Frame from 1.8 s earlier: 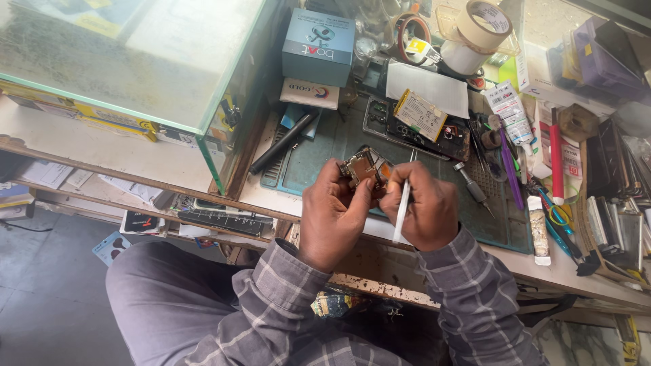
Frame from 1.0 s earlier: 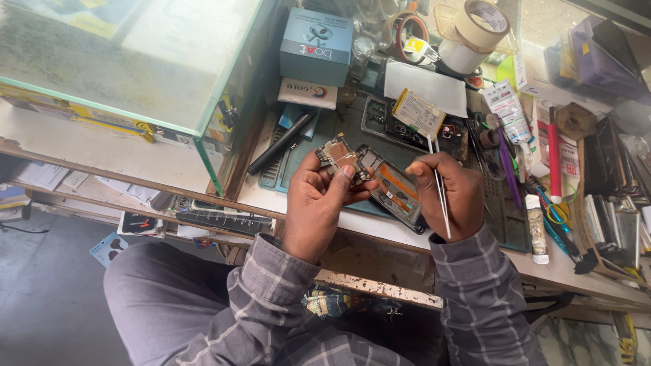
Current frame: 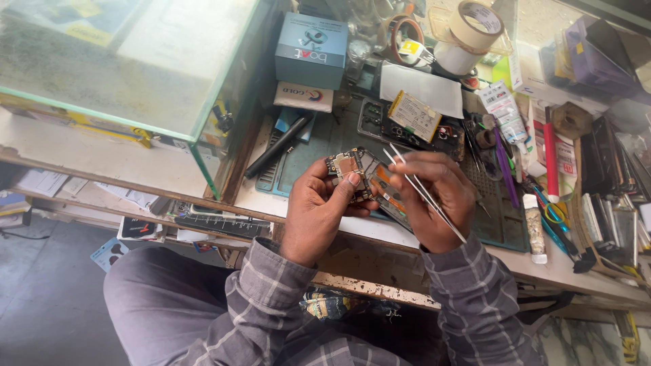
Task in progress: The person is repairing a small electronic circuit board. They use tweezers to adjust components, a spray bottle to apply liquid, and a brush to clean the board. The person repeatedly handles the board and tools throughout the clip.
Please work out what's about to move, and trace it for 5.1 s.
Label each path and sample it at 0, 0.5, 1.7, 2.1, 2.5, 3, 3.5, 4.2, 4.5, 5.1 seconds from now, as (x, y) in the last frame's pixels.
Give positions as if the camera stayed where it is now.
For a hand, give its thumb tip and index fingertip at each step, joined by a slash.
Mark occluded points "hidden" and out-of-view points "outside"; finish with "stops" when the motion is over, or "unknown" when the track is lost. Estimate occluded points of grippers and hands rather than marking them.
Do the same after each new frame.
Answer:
small circuit board with copper shield: (348, 170) (357, 174) (384, 184) (393, 187) (395, 186) (391, 193) (388, 187) (370, 180) (362, 178) (369, 186)
metal tweezers: (425, 193) (431, 163) hidden (423, 159) stops
left hand: (354, 175)/(359, 169) (369, 184)/(367, 174) (378, 208)/(380, 155) (383, 209)/(385, 167) (387, 208)/(384, 173) (386, 206)/(382, 178) (387, 203)/(390, 186) (372, 188)/(373, 173) (363, 188)/(367, 173) (368, 195)/(367, 172)
right hand: (397, 181)/(402, 169) (432, 174)/(440, 175) (385, 192)/(394, 180) (396, 188)/(402, 185) (406, 188)/(412, 177) (448, 181)/(460, 188) (426, 259)/(430, 259) (403, 271)/(420, 277) (400, 268)/(416, 277) (417, 250)/(435, 260)

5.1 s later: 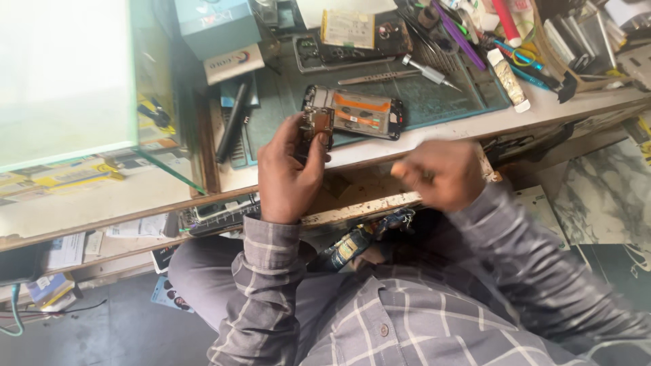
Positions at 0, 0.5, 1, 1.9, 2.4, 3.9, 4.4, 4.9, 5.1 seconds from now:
small circuit board with copper shield: (317, 126) (308, 130) (307, 124) (303, 155) (313, 133) (310, 103) (304, 103) stops
left hand: (320, 135)/(309, 114) (312, 145)/(299, 123) (310, 137)/(298, 113) (307, 168)/(297, 146) (319, 154)/(304, 128) (311, 115)/(303, 86) (307, 114)/(298, 88) (308, 114)/(297, 86) (308, 115)/(295, 82)
right hand: (391, 166)/(412, 169) outside outside (348, 164)/(360, 167) unknown

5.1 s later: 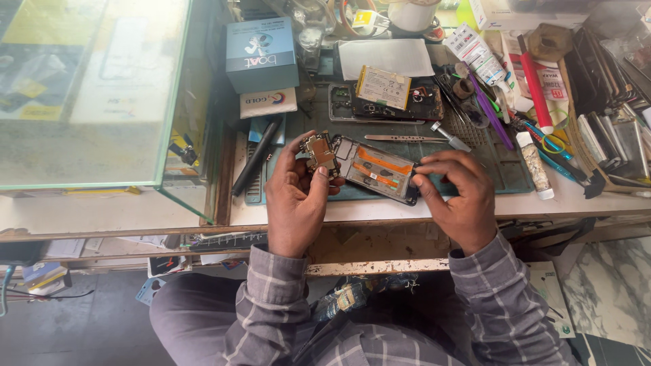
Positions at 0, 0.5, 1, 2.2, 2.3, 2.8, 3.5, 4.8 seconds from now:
small circuit board with copper shield: (320, 154) (312, 149) hidden (322, 158) (327, 162) (383, 186) (387, 182) (336, 159)
clear spray bottle: hidden hidden outside (490, 255) (484, 254) (459, 264) (453, 287) outside
left hand: (322, 167)/(315, 134) (324, 161)/(313, 144) (327, 178)/(314, 157) (325, 170)/(318, 140) (331, 174)/(324, 142) (386, 200)/(383, 155) (386, 197)/(385, 156) (340, 169)/(331, 134)
right hand: (416, 177)/(423, 168) (258, 172)/(242, 124) outside (514, 265)/(545, 119) (490, 259)/(538, 129) (418, 265)/(479, 187) (405, 275)/(449, 203) outside

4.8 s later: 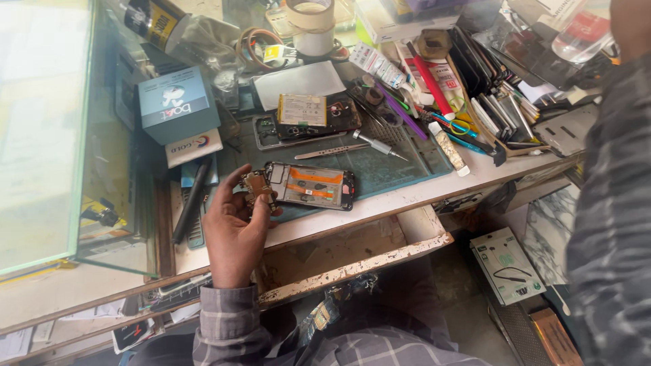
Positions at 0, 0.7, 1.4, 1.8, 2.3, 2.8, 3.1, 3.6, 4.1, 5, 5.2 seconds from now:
small circuit board with copper shield: (258, 188) (258, 194) (288, 233) (293, 248) (297, 251) (299, 250) (298, 253) (301, 247) (302, 244) (301, 247) (297, 249)
purple toothbrush: (403, 112) (393, 93) (368, 199) (331, 212) (319, 241) (308, 255) (310, 252) (315, 242) (312, 231) (314, 245) (321, 227)
left hand: (263, 196)/(249, 166) (260, 204)/(241, 167) (282, 232)/(291, 199) (289, 246)/(303, 219) (291, 251)/(303, 224) (294, 249)/(303, 224) (295, 248)/(303, 221) (297, 247)/(305, 221) (295, 248)/(304, 223) stops
right hand: (558, 5)/outside (400, 105)/(399, 88) (356, 203)/(358, 193) (336, 218)/(342, 196) (330, 241)/(335, 222) (323, 248)/(327, 226) (330, 244)/(331, 224) (328, 243)/(333, 223) (323, 244)/(326, 223) (332, 244)/(334, 224) (330, 243)/(334, 220)

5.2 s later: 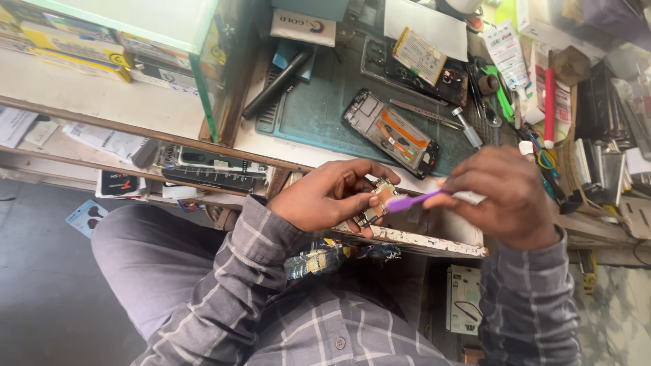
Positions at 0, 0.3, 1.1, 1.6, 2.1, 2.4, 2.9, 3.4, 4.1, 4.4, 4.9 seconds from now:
purple toothbrush: (435, 195) (433, 199) (433, 202) (442, 199) (426, 203) (428, 204) (413, 212) (435, 199) (420, 211) (414, 209) (430, 185)
left hand: (374, 199)/(393, 178) (374, 198)/(393, 179) (375, 198)/(395, 180) (376, 199)/(396, 181) (376, 199)/(398, 181) (378, 199)/(398, 181) (378, 202)/(399, 185) (377, 201)/(397, 183) (376, 199)/(394, 182) (377, 200)/(397, 181) (381, 201)/(392, 191)
right hand: (419, 214)/(436, 196) (417, 220)/(433, 201) (420, 220)/(434, 203) (416, 218)/(435, 203) (423, 211)/(441, 196) (420, 216)/(435, 197) (415, 218)/(427, 199) (413, 215)/(428, 197) (419, 215)/(437, 201) (413, 217)/(431, 201) (424, 190)/(443, 178)

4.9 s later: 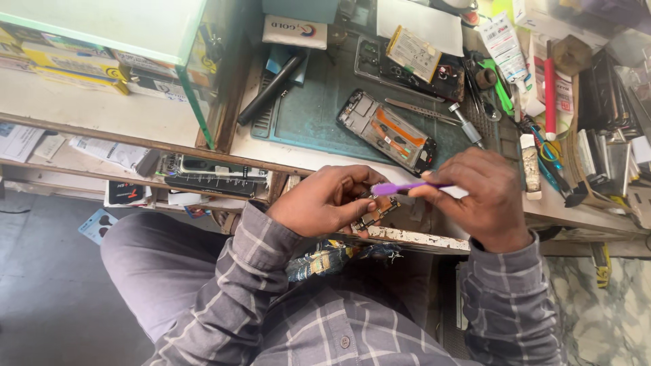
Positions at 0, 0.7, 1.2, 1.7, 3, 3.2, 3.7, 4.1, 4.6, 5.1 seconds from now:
small circuit board with copper shield: (375, 209) (377, 203) (379, 192) (377, 189) (377, 184) stops
metal tweezers: (422, 112) (422, 112) (422, 112) (420, 113) (512, 243) (479, 226) (427, 225) (416, 224) stops
purple toothbrush: (424, 185) (484, 158) (478, 153) hidden (458, 167) stops
left hand: (377, 203)/(388, 192) (376, 202)/(388, 187) (373, 189)/(382, 169) (369, 188)/(382, 170) (368, 186)/(379, 166) (366, 181)/(377, 162) (362, 175)/(375, 155) (362, 178)/(377, 157) stops
right hand: (420, 190)/(438, 177) (461, 157)/(479, 152) (464, 153)/(476, 143) (425, 120)/(423, 108) (505, 248)/(501, 218) (464, 227)/(467, 207) (402, 221)/(412, 202) (391, 222)/(399, 208) stops

